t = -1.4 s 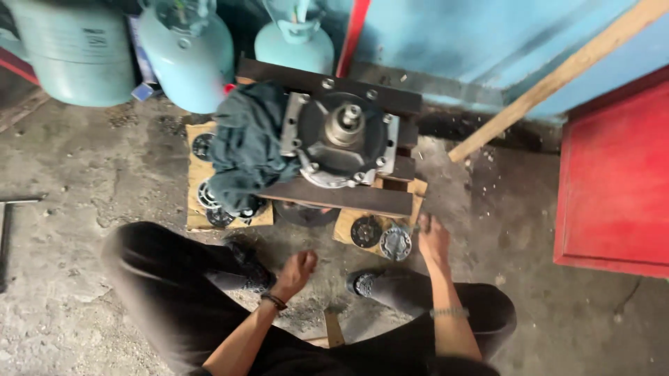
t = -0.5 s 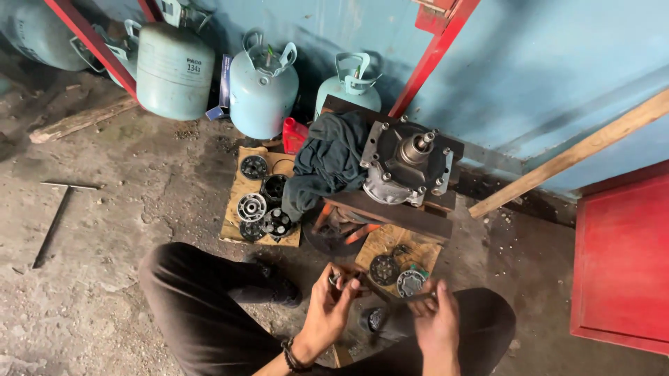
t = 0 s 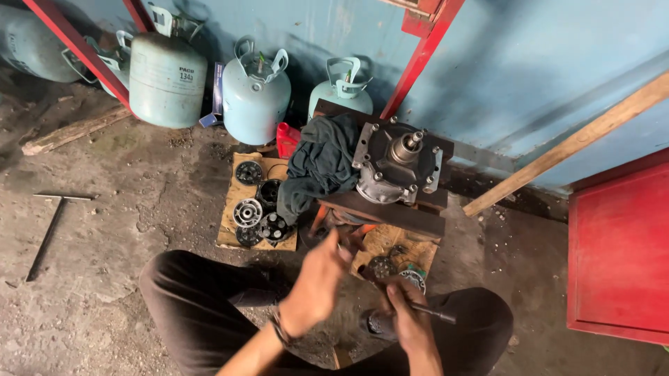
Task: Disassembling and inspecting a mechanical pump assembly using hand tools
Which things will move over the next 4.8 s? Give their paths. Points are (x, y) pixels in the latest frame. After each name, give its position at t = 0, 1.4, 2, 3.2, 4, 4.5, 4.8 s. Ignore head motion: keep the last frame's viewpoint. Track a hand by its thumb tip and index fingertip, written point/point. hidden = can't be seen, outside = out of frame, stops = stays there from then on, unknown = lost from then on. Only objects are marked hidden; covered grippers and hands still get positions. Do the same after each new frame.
Y-shaped socket wrench: (402, 300) (415, 300) (455, 178) (394, 114) (385, 111) (380, 117) (389, 117)
small silver socket: (343, 251) hidden (369, 155) hidden hidden hidden hidden
left hand: (351, 254)/(358, 244) (382, 159)/(386, 154) (377, 159)/(377, 147) (367, 158)/(368, 147) (373, 158)/(374, 140) (371, 156)/(374, 142) (366, 154)/(373, 143)
right hand: (390, 291)/(384, 289) (404, 292)/(400, 296) (439, 178)/(431, 181) (385, 135)/(395, 137) (376, 130)/(394, 106) (413, 120)/(379, 119) (383, 129)/(387, 123)

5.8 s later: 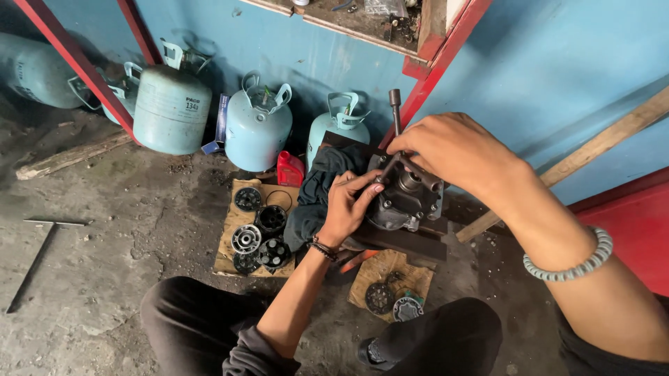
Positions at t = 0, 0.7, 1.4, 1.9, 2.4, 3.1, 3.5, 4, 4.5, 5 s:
right hand: (411, 163)/(411, 161) (396, 160)/(413, 178) (396, 167)/(399, 156) (387, 162)/(409, 181) (420, 160)/(398, 160) (401, 158)/(414, 153) (404, 176)/(396, 159) (393, 157)/(413, 184) (434, 161)/(404, 160) (398, 170)/(424, 183)

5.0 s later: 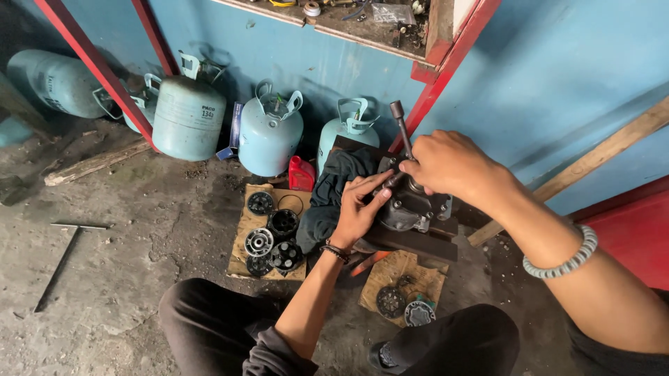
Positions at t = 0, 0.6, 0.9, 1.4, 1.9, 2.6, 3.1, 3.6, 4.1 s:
Y-shaped socket wrench: (411, 159) (407, 160) (405, 156) (437, 147) (441, 154) (412, 162) (407, 157) stops
right hand: (404, 171)/(430, 184) (422, 163)/(403, 158) (399, 163)/(424, 172) (434, 143)/(440, 158) (436, 167)/(431, 149) (414, 164)/(439, 173) (403, 165)/(431, 169) (438, 160)/(402, 129) (407, 163)/(429, 165)

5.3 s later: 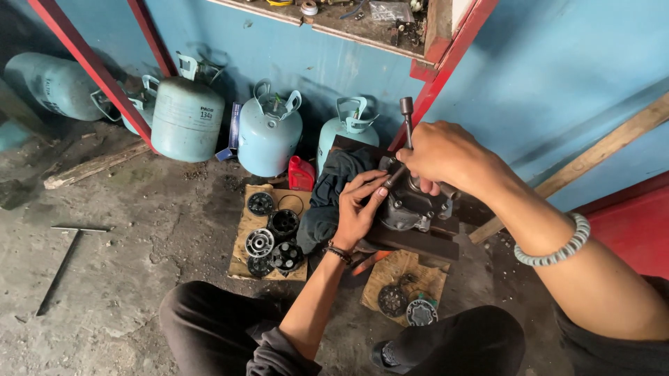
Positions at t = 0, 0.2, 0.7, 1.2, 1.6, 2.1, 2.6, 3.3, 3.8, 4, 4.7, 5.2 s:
Y-shaped socket wrench: (411, 155) (412, 153) (414, 153) (414, 158) (406, 157) (436, 160) (414, 158) stops
right hand: (400, 161)/(422, 182) (396, 161)/(423, 159) (429, 163)/(425, 162) (416, 169)/(426, 159) (413, 159)/(418, 154) (438, 170)/(435, 160) (417, 162)/(413, 150) (414, 170)/(414, 167) (425, 171)/(421, 167) (426, 169)/(420, 167) (419, 170)/(418, 167) (411, 173)/(410, 166)

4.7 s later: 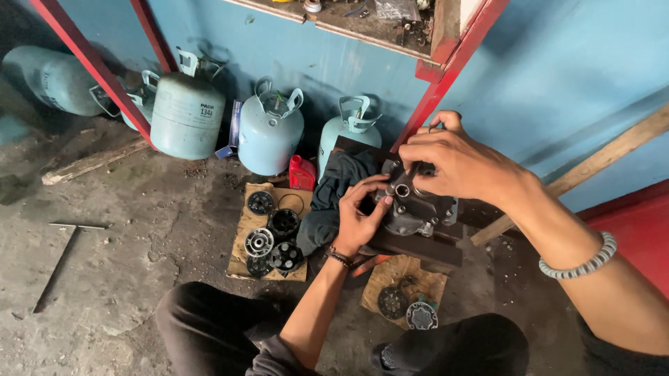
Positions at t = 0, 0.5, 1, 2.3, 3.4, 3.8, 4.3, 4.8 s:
Y-shaped socket wrench: (416, 163) (414, 167) (411, 165) (506, 221) (477, 274) (484, 275) (481, 271) (523, 247)
left hand: (393, 196)/(390, 187) (393, 196)/(389, 187) (392, 196)/(389, 186) (398, 195)/(395, 187) (415, 218)/(391, 186) (419, 216)/(393, 175) (421, 218)/(397, 167) (425, 218)/(400, 167)
right hand: (419, 176)/(418, 173) (411, 179)/(410, 172) (400, 178)/(410, 169) (495, 207)/(498, 209) (466, 261)/(473, 247) (471, 257)/(474, 245) (467, 253)/(468, 242) (493, 230)/(490, 224)

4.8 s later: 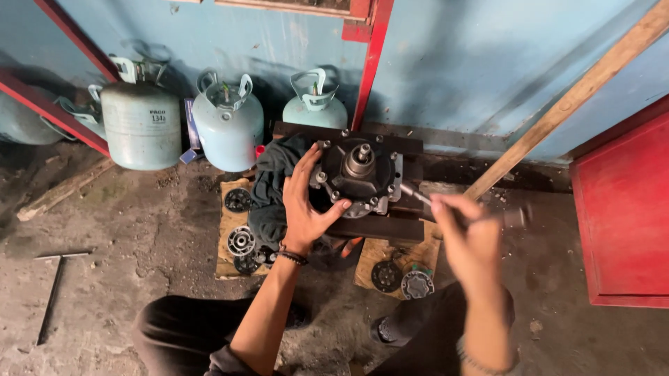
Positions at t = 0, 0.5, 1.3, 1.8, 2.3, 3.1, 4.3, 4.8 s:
Y-shaped socket wrench: (465, 217) (405, 155) (409, 159) (422, 163) (464, 157) (461, 181) (392, 173) (398, 161)
left hand: (354, 203)/(321, 151) (347, 206)/(315, 154) stops
right hand: (432, 204)/(429, 197) (396, 172)/(410, 186) (389, 182)/(407, 194) (398, 185)/(407, 175) (444, 146)/(434, 162) (449, 200)/(461, 204) (379, 180)/(404, 205) (385, 177)/(409, 195)

